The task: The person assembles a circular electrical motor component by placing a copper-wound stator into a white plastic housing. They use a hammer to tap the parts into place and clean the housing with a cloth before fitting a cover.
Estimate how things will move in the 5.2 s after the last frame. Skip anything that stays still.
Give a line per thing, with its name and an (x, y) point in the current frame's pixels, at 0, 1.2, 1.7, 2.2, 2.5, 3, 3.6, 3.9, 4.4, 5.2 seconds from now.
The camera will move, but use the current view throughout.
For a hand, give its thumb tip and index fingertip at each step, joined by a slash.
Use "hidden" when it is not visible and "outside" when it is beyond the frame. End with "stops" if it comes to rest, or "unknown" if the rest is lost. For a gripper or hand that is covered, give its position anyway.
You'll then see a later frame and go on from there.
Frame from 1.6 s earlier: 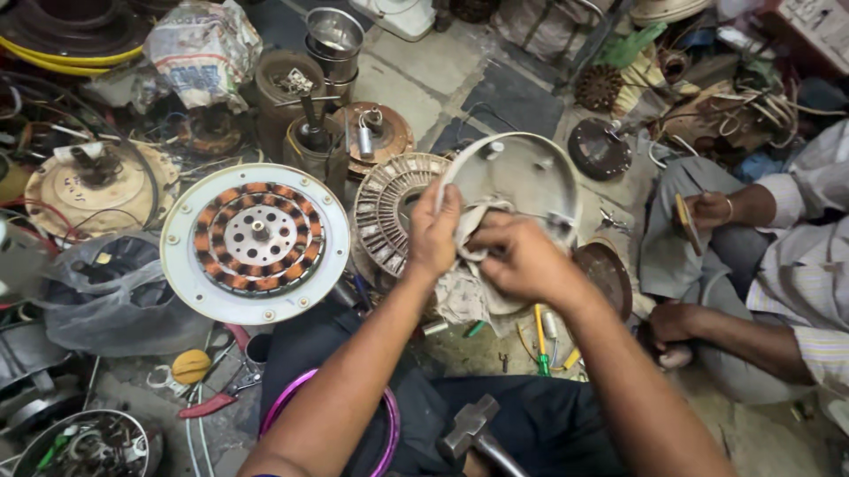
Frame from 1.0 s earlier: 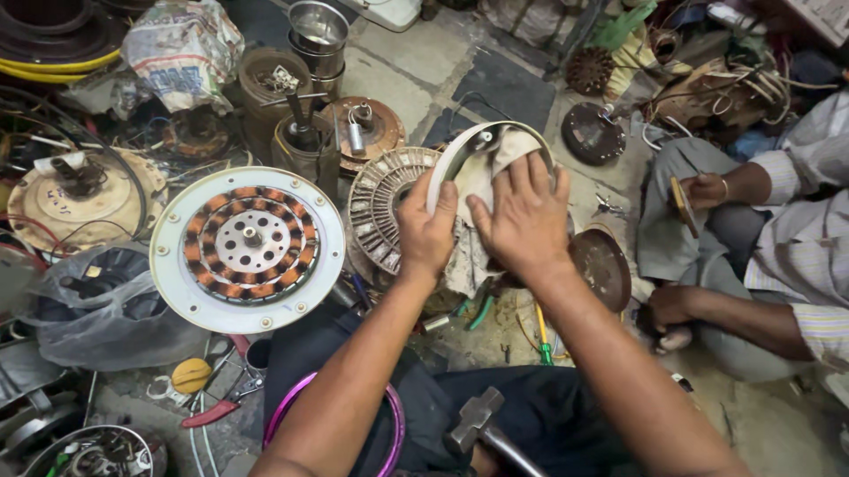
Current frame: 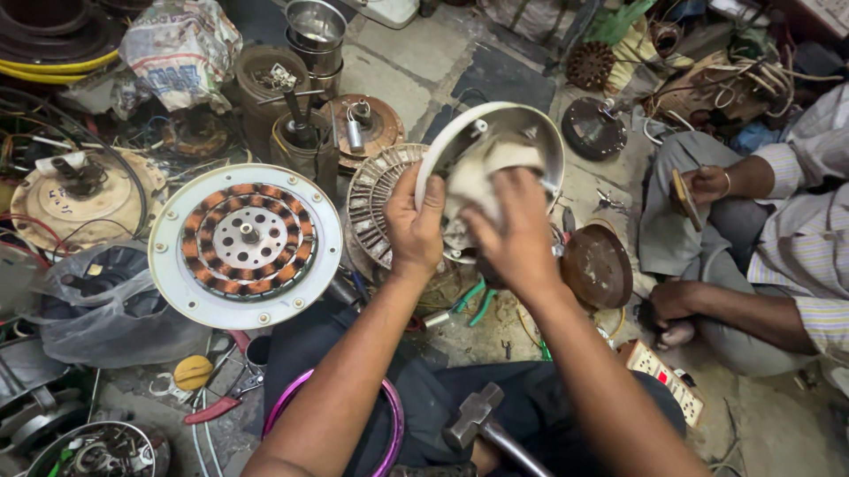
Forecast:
round white metal motor cover: (491, 176) (484, 180) (472, 163) (482, 185) (481, 168) (493, 160) (495, 182) (502, 180) (481, 166) (493, 167)
dirty cleaning cloth: (486, 175) (465, 193) (462, 168) (509, 165) (493, 197) (489, 173) (520, 257) (496, 192) (525, 228) (460, 264)
left hand: (437, 180)/(439, 164) (444, 179)/(442, 162) (446, 177)/(438, 154) (436, 175)/(438, 161) (434, 173)/(431, 151) (457, 181)/(446, 156) (446, 181)/(444, 162) (444, 179)/(445, 163) (426, 175)/(419, 157) (454, 184)/(438, 161)
right hand: (489, 210)/(510, 174) (476, 183)/(478, 160) (459, 215)/(454, 193) (532, 185)/(529, 168) (487, 223)/(485, 207) (485, 195)/(487, 171) (493, 268)/(483, 249) (502, 208)/(509, 165) (562, 241)/(557, 236) (472, 268)/(463, 244)

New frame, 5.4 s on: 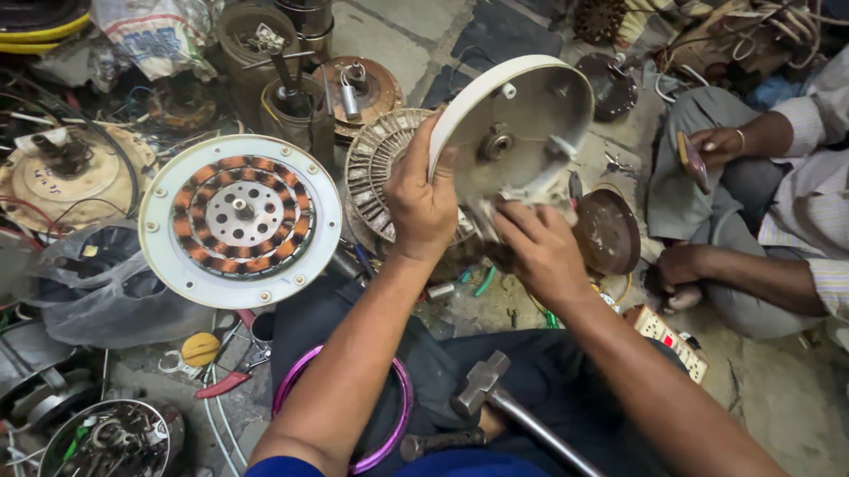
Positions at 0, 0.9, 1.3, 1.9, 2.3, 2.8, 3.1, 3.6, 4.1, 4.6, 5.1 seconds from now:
round white metal motor cover: (511, 135) (484, 133) (488, 130) (517, 199) (420, 157) (404, 164) stops
dirty cleaning cloth: (511, 212) (607, 200) (499, 303) (499, 303) (499, 303) (499, 303) (499, 303) (499, 303) (470, 292) (566, 284) (566, 226)
purple rotor ring: (342, 408) (342, 408) (342, 408) (342, 408) (342, 408) (342, 408) (342, 408) (342, 408) (338, 399) (476, 280) (534, 245)
left hand: (451, 144)/(433, 113) (412, 132)/(420, 129) (412, 136)/(431, 134) (455, 163)/(457, 149) (378, 167)/(372, 166) (370, 172)/(371, 173) (368, 170)/(370, 172) (386, 216)/(387, 206) (345, 363)/(317, 344) (473, 258)/(462, 283) (537, 252)/(525, 275)
right hand: (507, 251)/(496, 218) (635, 218)/(638, 194) (586, 248)/(588, 219) (569, 216)/(544, 199) (651, 237)/(648, 234) (540, 295)/(539, 280) (539, 292)/(538, 281) (536, 279)/(538, 267) (488, 288)/(492, 268) (559, 275)/(571, 250) (514, 240)/(527, 225)

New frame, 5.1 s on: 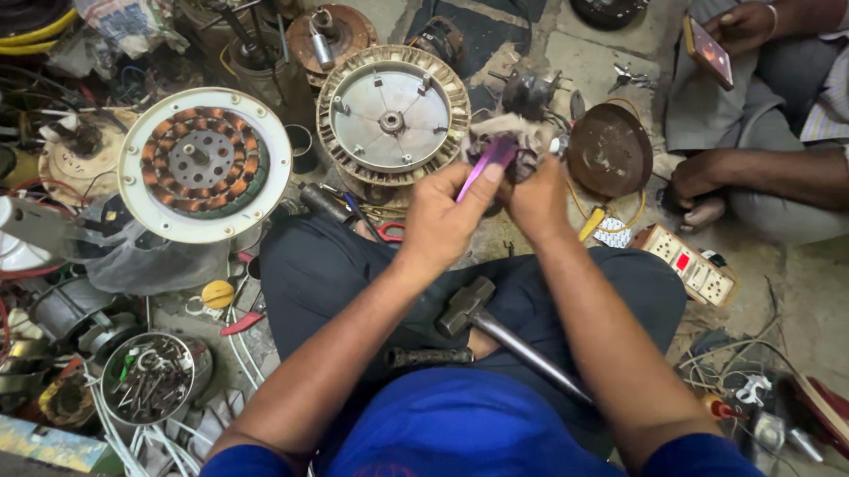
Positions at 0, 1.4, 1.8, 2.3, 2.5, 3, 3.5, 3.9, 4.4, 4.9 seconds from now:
dirty cleaning cloth: (517, 143) (485, 249) (528, 136) (515, 177) (478, 257) (517, 119) (529, 166) (461, 267) (536, 145) (525, 174)
purple rotor ring: (487, 167) (500, 160) (506, 135) (502, 140) (508, 150) (482, 151) (490, 167) (502, 158) (491, 155) (498, 166)
left hand: (490, 173)/(487, 201) (489, 172)/(483, 199) (495, 158)/(487, 183) (505, 134)/(499, 161) (507, 157)/(498, 180) (475, 142)/(479, 171) (468, 138)/(473, 174) (478, 162)/(475, 193) (469, 159)/(473, 193) (490, 167)/(480, 196)
right hand: (494, 174)/(508, 159) (484, 185)/(499, 199) (496, 155)/(509, 161) (504, 157)/(505, 164) (483, 191)/(476, 198) (495, 156)/(516, 156) (513, 157)/(526, 152) (474, 199)/(461, 209) (505, 155)/(513, 153) (492, 182)/(497, 185)

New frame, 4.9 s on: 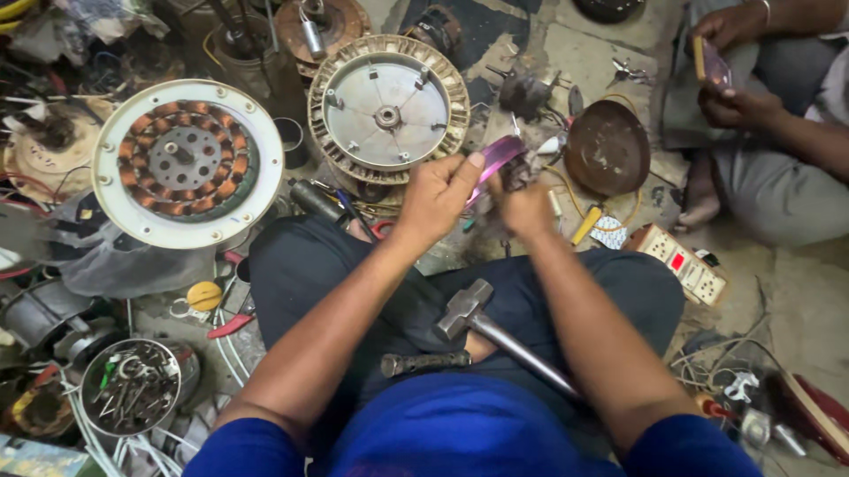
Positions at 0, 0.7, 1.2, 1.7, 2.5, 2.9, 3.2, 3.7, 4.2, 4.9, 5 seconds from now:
dirty cleaning cloth: (517, 170) (475, 227) (425, 235) stops
purple rotor ring: (491, 164) (501, 166) (421, 150) (156, 134) (146, 125) (157, 124) (181, 131) (171, 132) stops
copper-wound stator on white housing plate: (187, 160) (187, 160) (187, 160) (187, 160) (187, 160) (187, 160) (184, 135) (171, 134) (167, 143) stops
left hand: (484, 166)/(473, 195) (477, 166)/(471, 196) (362, 155)/(379, 192) (92, 151)/(65, 134) (81, 122)/(75, 129) (51, 117)/(24, 108) (71, 137)/(88, 128) (155, 159)/(102, 123) (249, 232)/(224, 231) (114, 275)/(117, 279) (43, 299)/(25, 302)
right hand: (485, 179)/(489, 181) (475, 194)/(473, 204) (483, 197)/(503, 141) (223, 94)/(229, 70) (190, 70)/(187, 57) (219, 53)/(218, 28) (240, 77)/(239, 85) (392, 141)/(386, 119) (445, 171)/(442, 159) (464, 180)/(464, 176) (465, 182)/(465, 178)

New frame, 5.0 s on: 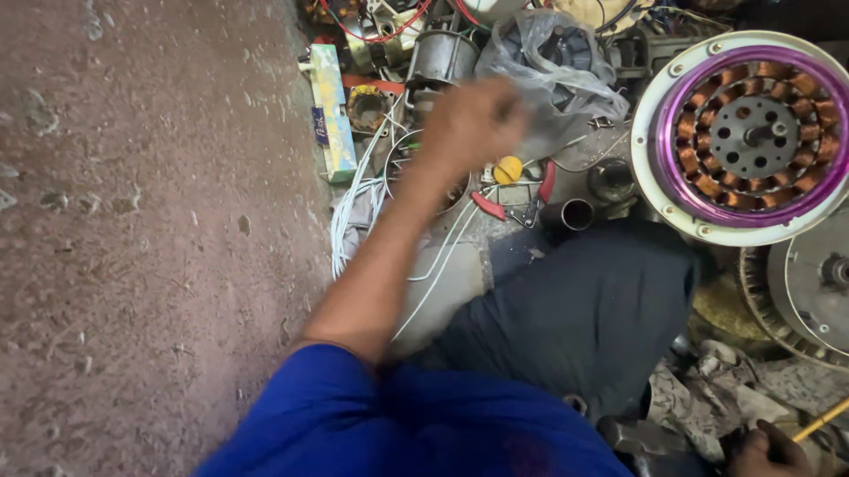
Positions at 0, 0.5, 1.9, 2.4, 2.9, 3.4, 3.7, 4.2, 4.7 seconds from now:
round white metal motor cover: (820, 281) (820, 281) (820, 281) (820, 281) (820, 281) outside outside (832, 445) (826, 361)
left hand: (518, 124)/(507, 111) (432, 174)/(422, 159) (793, 183)/(818, 126) (785, 174)/(787, 135) (755, 171)/(767, 132) (710, 360)/(761, 366) outside (801, 431)/(833, 372) (835, 416)/outside
right hand: (756, 414)/(758, 410) (752, 416)/(749, 412) (739, 448)/(740, 441) (739, 446)/(740, 441) (802, 439)/outside (813, 369)/(835, 358) outside outside outside

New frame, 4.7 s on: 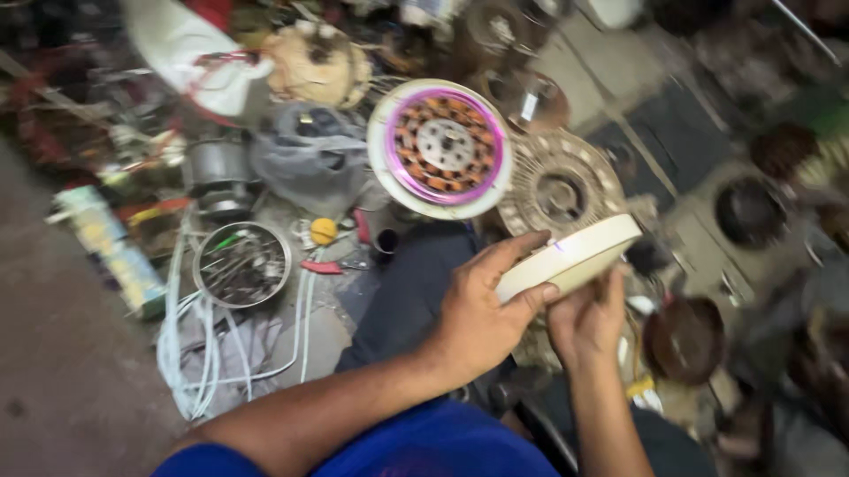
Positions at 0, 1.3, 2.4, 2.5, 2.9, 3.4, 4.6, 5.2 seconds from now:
round white metal motor cover: (570, 261) (621, 340) (606, 334) (585, 342) (533, 298) (538, 240) (692, 361) (662, 347)
purple rotor ring: (443, 144) (460, 156) (458, 153) (453, 157) (443, 136) (425, 136) (482, 162) (584, 286)
copper-wound stator on white housing plate: (440, 148) (458, 160) (457, 157) (450, 160) (441, 139) (421, 139) (475, 161) (576, 279)
left hand: (559, 290)/(550, 236) (389, 161)/(390, 146) (393, 202)/(396, 197) (420, 220)/(405, 195) (419, 194)/(405, 161) (397, 182)/(371, 141) (410, 150)/(437, 129) (566, 265)/(568, 241)
right hand: (623, 267)/(590, 241) (633, 328)/(610, 309) (618, 324)/(605, 307) (569, 350)/(600, 307) (529, 330)/(565, 275) (575, 251)/(557, 263) (618, 358)/(607, 350) (626, 327)/(601, 317)

